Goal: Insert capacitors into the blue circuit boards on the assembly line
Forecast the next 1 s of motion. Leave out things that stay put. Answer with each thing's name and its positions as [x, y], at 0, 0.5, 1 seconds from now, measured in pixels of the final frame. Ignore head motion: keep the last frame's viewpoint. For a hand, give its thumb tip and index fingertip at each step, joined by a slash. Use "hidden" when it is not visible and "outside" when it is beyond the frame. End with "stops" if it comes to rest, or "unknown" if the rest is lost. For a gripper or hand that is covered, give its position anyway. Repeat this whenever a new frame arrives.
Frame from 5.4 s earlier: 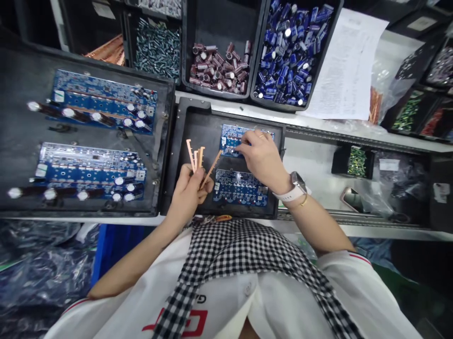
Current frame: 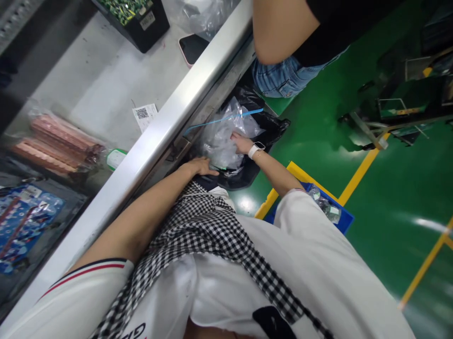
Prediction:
crumpled clear plastic bags: [225, 141] [230, 134] [234, 128]
left hand: [218, 175]/[214, 161] [216, 144]/[211, 143] [223, 150]/[223, 139]

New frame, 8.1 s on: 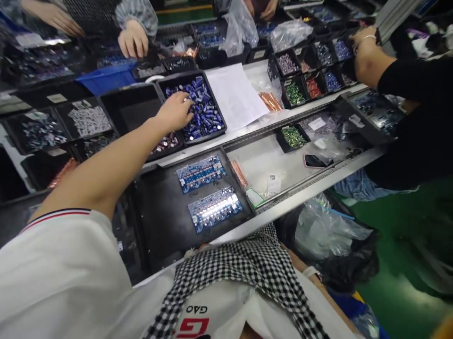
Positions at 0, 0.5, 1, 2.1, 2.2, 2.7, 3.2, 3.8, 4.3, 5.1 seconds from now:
handful of blue capacitors: hidden hidden hidden hidden [206, 210] [209, 208] [206, 208] [218, 233] hidden hidden
blue capacitor: hidden hidden hidden [215, 170] [215, 170] [216, 168] [207, 177] [218, 172] stops
left hand: [192, 111]/[192, 100] [208, 109]/[201, 97] [202, 99]/[200, 91] unknown

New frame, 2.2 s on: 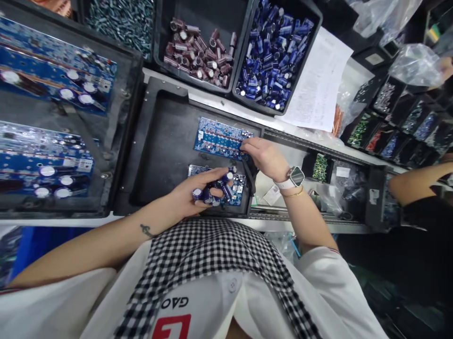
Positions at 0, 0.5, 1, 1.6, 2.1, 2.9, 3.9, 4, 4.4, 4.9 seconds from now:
handful of blue capacitors: [215, 190] [217, 190] [216, 188] [216, 225] hidden hidden [220, 183] [220, 185] [221, 198] [212, 224]
blue capacitor: hidden hidden hidden hidden hidden [236, 167] [248, 151] stops
left hand: [227, 172]/[229, 174] [227, 172]/[230, 177] [227, 170]/[230, 176] [239, 217]/[239, 227] unknown
right hand: [247, 151]/[239, 154] [248, 148]/[240, 147] [246, 164]/[229, 151] [246, 156]/[245, 154] [243, 154]/[249, 158] [238, 167]/[240, 161] [246, 151]/[247, 148] [244, 158]/[244, 146] [235, 189]/[228, 178] [253, 160]/[254, 156]

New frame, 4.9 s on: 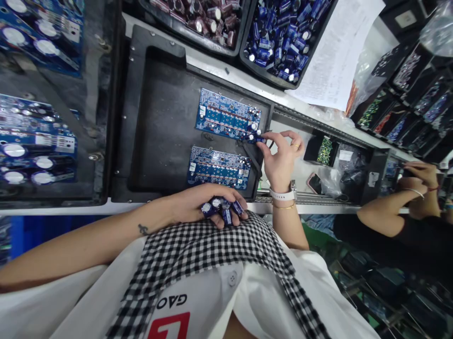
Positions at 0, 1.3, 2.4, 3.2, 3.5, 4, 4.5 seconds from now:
handful of blue capacitors: [222, 209] [214, 189] [218, 212] [224, 206] [226, 215] [226, 212] [225, 211]
blue capacitor: hidden hidden hidden [232, 193] [242, 188] [242, 185] [240, 184]
left hand: [240, 199]/[247, 209] [232, 170]/[235, 167] [234, 195]/[237, 204] [238, 182]/[232, 203] [238, 190]/[241, 205] [239, 207]/[241, 208] [239, 207]/[239, 201]
right hand: [262, 142]/[262, 137] [260, 138]/[263, 137] [252, 183]/[241, 178] [245, 191]/[234, 180] [247, 196]/[241, 187] [244, 190]/[243, 183] [244, 194]/[239, 183]

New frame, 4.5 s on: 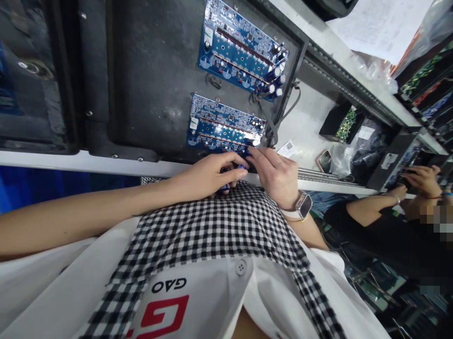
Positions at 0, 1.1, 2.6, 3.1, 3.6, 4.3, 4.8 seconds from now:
handful of blue capacitors: [231, 179] [223, 188] hidden hidden hidden hidden hidden
black clamp arm: [265, 113] [265, 113] [265, 113] [265, 113] [264, 117] [261, 122] [261, 121]
right hand: [253, 163]/[248, 149] [261, 154]/[258, 148] [265, 167]/[265, 160] [261, 166]/[259, 161] [278, 154]/[275, 142] [274, 131]/[268, 132] [273, 130]/[265, 130]

